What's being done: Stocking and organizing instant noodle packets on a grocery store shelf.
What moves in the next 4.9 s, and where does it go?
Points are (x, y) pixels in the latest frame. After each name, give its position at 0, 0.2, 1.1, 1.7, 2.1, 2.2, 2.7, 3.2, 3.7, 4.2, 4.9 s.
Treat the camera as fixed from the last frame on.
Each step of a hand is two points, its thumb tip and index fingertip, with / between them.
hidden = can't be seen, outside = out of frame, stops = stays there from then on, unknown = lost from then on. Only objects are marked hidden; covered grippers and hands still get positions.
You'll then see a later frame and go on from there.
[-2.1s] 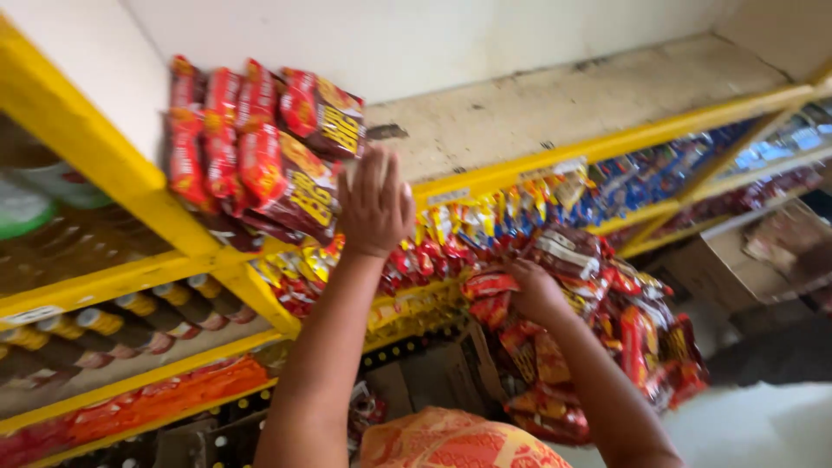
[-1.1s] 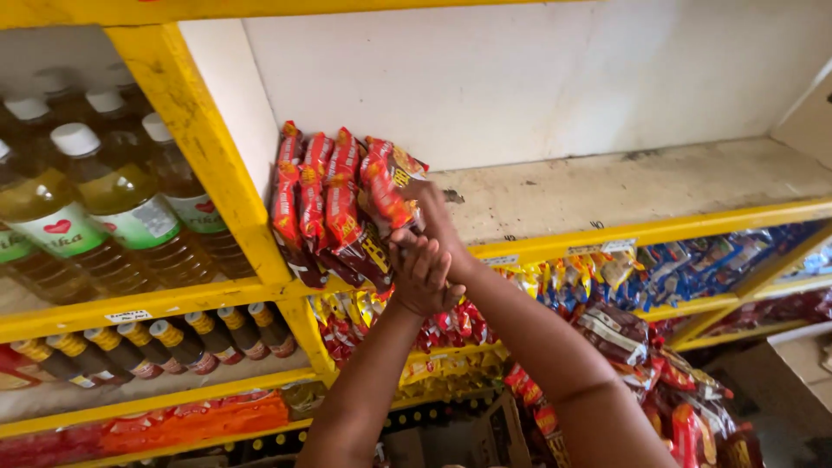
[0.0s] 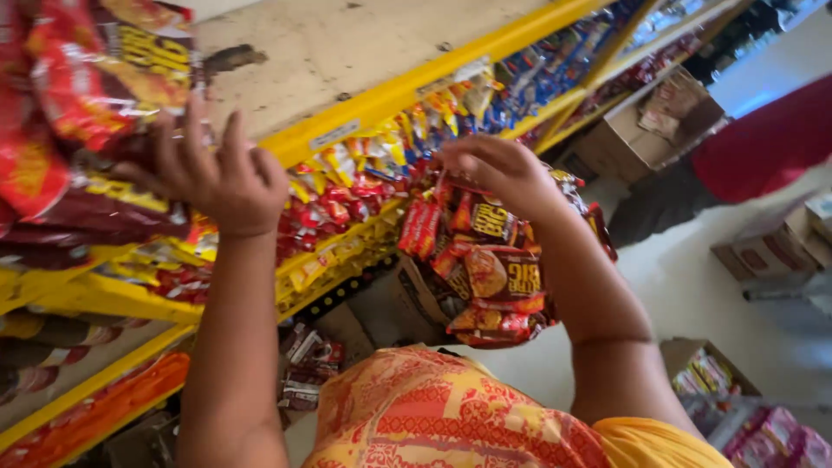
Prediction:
red and brown noodle packet: (504, 276) (504, 276) (463, 190) outside outside outside (174, 32) stops
red and brown noodle packet: (494, 320) (494, 320) (494, 320) (494, 320) (494, 320) (494, 320) (494, 320) (485, 323) (473, 311) (418, 273) (413, 238)
left hand: (247, 145)/(243, 111) (369, 206)/(373, 185) (439, 205)/(434, 181) (267, 39)/(235, 14) outside outside (320, 143)/(308, 102) (450, 308)/(450, 292) (449, 315)/(446, 304) (347, 242)/(411, 239) (402, 246)/(393, 209)
right hand: (461, 162)/(447, 151) (518, 233)/(514, 209) (497, 179)/(500, 162) (298, 76)/outside (194, 81)/(180, 5) (188, 86)/(183, 11) (323, 127)/(316, 115) (498, 331)/(485, 297) (497, 316)/(489, 306) (479, 296)/(436, 283) (458, 267)/(411, 194)

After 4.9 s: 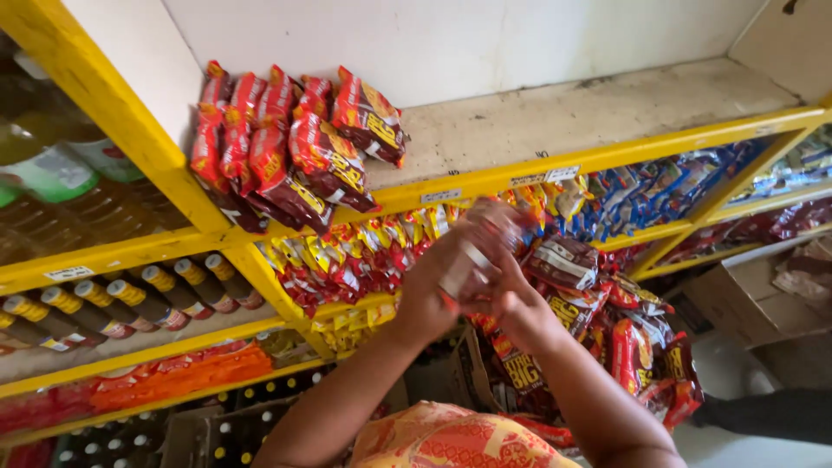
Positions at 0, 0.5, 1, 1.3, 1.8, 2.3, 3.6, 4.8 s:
red and brown noodle packet: (478, 254) (348, 159) (341, 140) (344, 142) (339, 145) (362, 164) stops
red and brown noodle packet: (563, 263) (563, 263) (563, 263) (563, 263) (563, 263) (565, 268) (603, 247) (465, 214)
left hand: (470, 273)/(470, 242) (380, 244)/(341, 207) (397, 206)/(376, 166) (402, 184)/(381, 146) (387, 184)/(369, 151) (486, 236)/(487, 189) (471, 221)/(478, 179) (439, 193)/(446, 188)
right hand: (508, 297)/(486, 241) (349, 195)/(359, 134) (391, 101)/(410, 97) (363, 135)/(368, 116) (404, 115)/(406, 102) (575, 254)/(572, 246) (630, 256)/(614, 238) (472, 260)/(486, 228)

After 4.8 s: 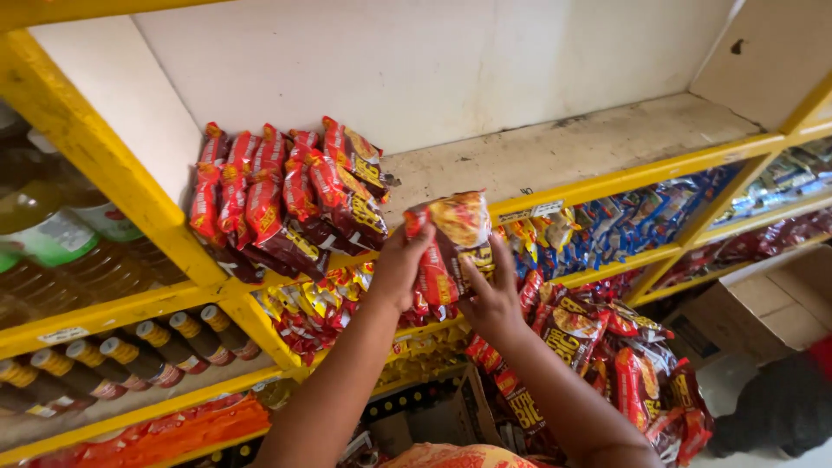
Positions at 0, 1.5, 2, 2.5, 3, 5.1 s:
red and brown noodle packet: (452, 244) (412, 151) stops
red and brown noodle packet: (636, 386) hidden (637, 376) (634, 362) (545, 282) (405, 181)
left hand: (426, 225)/(433, 220) (454, 250)/(445, 209) (464, 258)/(465, 212) (462, 263)/(457, 213) (511, 317)/(491, 240) unknown
right hand: (463, 289)/(473, 257) (554, 272)/(553, 265) (614, 361)/(648, 356) (664, 337)/(661, 329) (597, 272)/(589, 251) (543, 216)/(560, 188)

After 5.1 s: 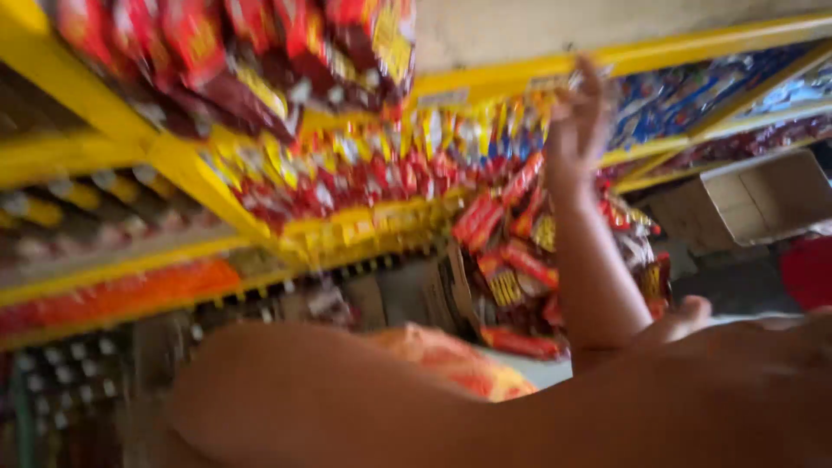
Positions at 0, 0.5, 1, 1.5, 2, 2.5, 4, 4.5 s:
red and brown noodle packet: hidden (619, 283) (600, 290) (609, 263) (501, 219) (445, 206) outside outside
right hand: (551, 97)/(582, 59) (710, 222)/(751, 206) (596, 270)/(615, 266) (617, 245)/(618, 251) (542, 211)/(528, 222) (530, 229)/(522, 223) outside (635, 217)/(639, 202)

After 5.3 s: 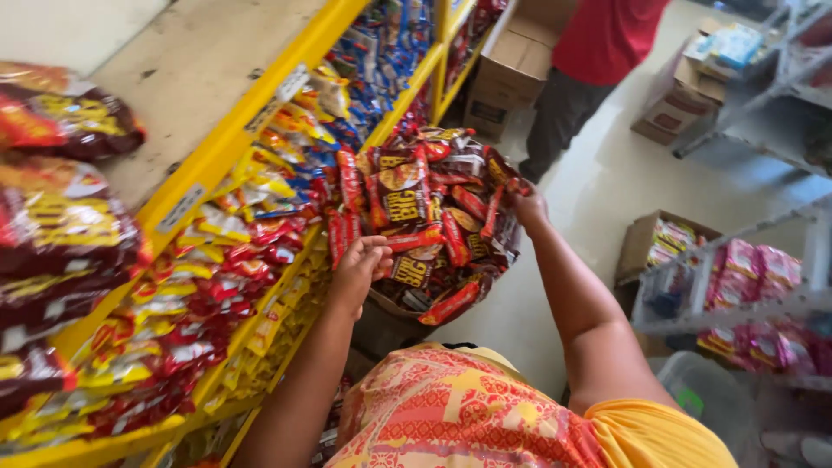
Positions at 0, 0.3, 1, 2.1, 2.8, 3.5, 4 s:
red and brown noodle packet: (504, 175) (482, 140) (249, 303) outside outside (15, 233) (37, 226)
left hand: (377, 247)/(383, 243) (341, 257)/(348, 251) (305, 321)/(295, 282) (70, 326)/outside (56, 281)/outside (53, 286)/outside (115, 266)/(25, 227)
right hand: (512, 192)/(519, 179) (514, 144)/(511, 144) (329, 231)/(305, 228) outside (20, 235)/outside (420, 238)/(422, 218) (473, 253)/(485, 216)

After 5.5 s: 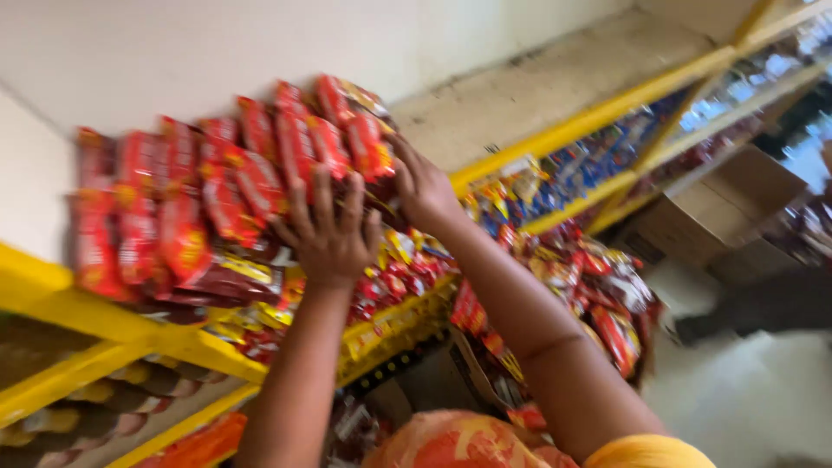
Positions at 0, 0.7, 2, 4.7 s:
left hand: (373, 212)/(352, 173) (354, 218)/(335, 186) (385, 296)/(339, 272) (347, 240)/(334, 195)
right hand: (397, 162)/(392, 132) (617, 250)/(623, 236) (556, 275)/(542, 257) unknown

